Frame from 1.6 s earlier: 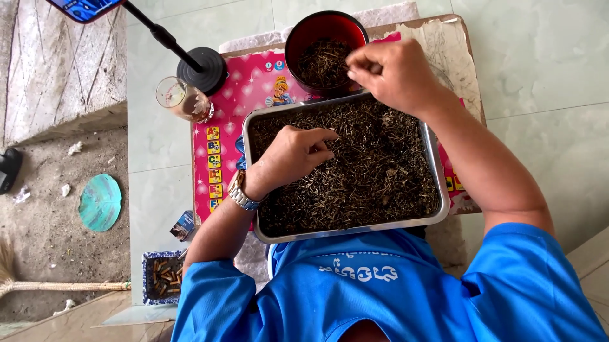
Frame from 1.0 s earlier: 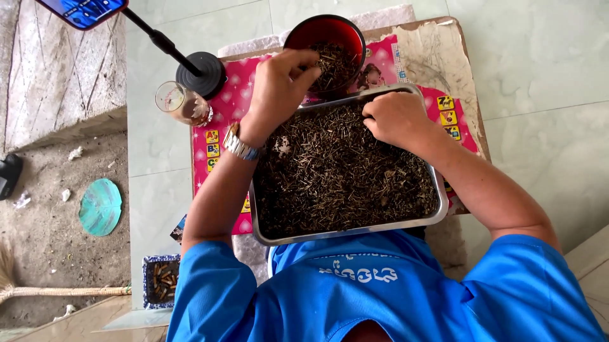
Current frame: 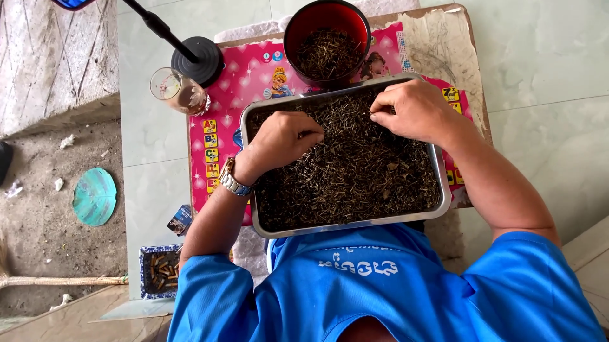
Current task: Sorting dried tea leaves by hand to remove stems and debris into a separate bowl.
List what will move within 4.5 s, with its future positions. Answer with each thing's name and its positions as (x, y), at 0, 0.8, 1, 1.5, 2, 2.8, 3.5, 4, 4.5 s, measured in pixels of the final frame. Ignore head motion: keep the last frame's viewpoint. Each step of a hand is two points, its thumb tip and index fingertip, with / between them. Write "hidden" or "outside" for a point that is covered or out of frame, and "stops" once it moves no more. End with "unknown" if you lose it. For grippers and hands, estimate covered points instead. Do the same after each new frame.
left hand: (323, 137)/(324, 134) (319, 111)/(324, 112) (326, 118)/(327, 115) (331, 127)/(329, 123) (323, 133)/(329, 118) (321, 111)/(324, 103) (318, 124)/(316, 121) (321, 108)/(326, 101) (332, 101)/(329, 93)
right hand: (377, 115)/(375, 116) (376, 108)/(375, 107) (376, 126)/(379, 122) (376, 123)/(378, 124) (347, 65)/(345, 43) (354, 114)/(356, 113) (381, 132)/(381, 124) (374, 136)/(375, 133) (364, 142)/(368, 145)

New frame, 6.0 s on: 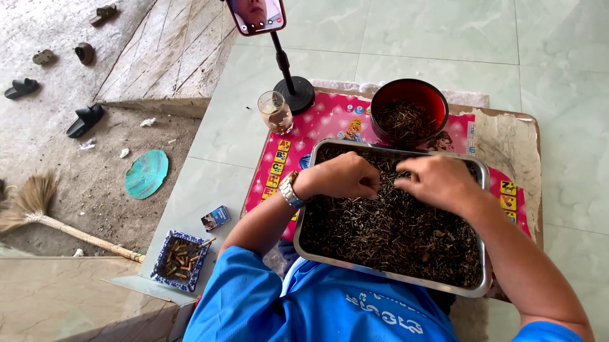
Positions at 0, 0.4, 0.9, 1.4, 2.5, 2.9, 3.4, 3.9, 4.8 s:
left hand: (379, 194)/(375, 191) (410, 126)/(408, 120) (378, 190)/(379, 178) (379, 194)/(372, 189) (373, 200)/(372, 190) (373, 193)/(369, 194) (370, 207)/(368, 202) (370, 193)/(371, 191) (372, 194)/(372, 191)
right hand: (397, 178)/(398, 167) (399, 194)/(398, 193) (401, 196)/(404, 195) (393, 196)/(394, 192) (397, 205)/(397, 198) (395, 199)/(394, 189) (395, 202)/(396, 196) (394, 199)/(396, 191) (400, 174)/(398, 175)

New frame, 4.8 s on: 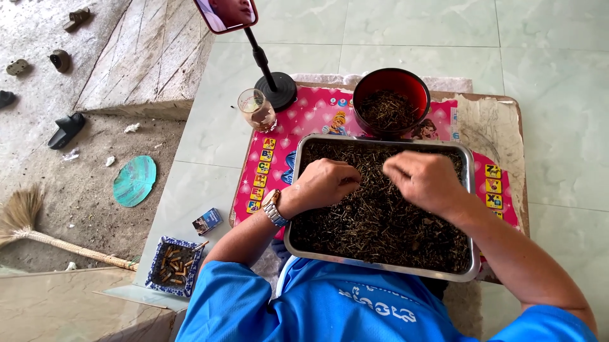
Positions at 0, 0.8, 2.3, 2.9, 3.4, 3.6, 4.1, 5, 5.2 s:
left hand: (359, 185)/(359, 182) (361, 183)/(360, 181) (377, 132)/(378, 127) (372, 179)/(370, 172) (369, 187)/(364, 186) (372, 182)/(368, 178) (361, 187)/(361, 183) (353, 179)/(350, 175) (339, 186)/(341, 172)
right hand: (386, 163)/(384, 165) (381, 186)/(385, 179) (399, 162)/(402, 163) (401, 152)/(400, 154) (387, 137)/(382, 127) (367, 171)/(367, 163) (381, 176)/(382, 167) (405, 103)/(403, 104) (395, 145)/(395, 137)

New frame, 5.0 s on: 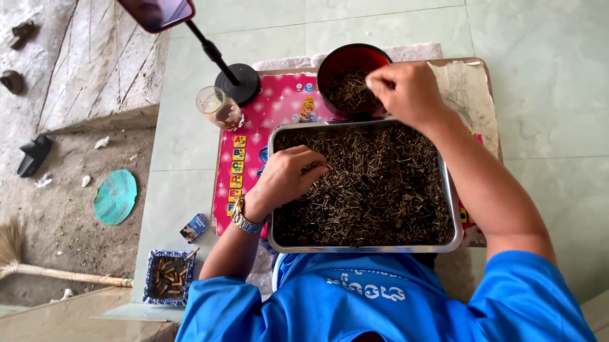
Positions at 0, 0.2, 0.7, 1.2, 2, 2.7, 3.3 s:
left hand: (327, 168)/(325, 163) (315, 176)/(315, 161) (344, 184)/(350, 149) (336, 199)/(333, 184) (338, 184)/(340, 175) (348, 117)/(349, 105) (344, 170)/(340, 160)
right hand: (370, 80)/(368, 81) (367, 125)/(366, 116) (351, 176)/(351, 164) (352, 185)/(350, 169) (358, 173)/(362, 171) (356, 181)/(355, 172) (365, 157)/(363, 152)

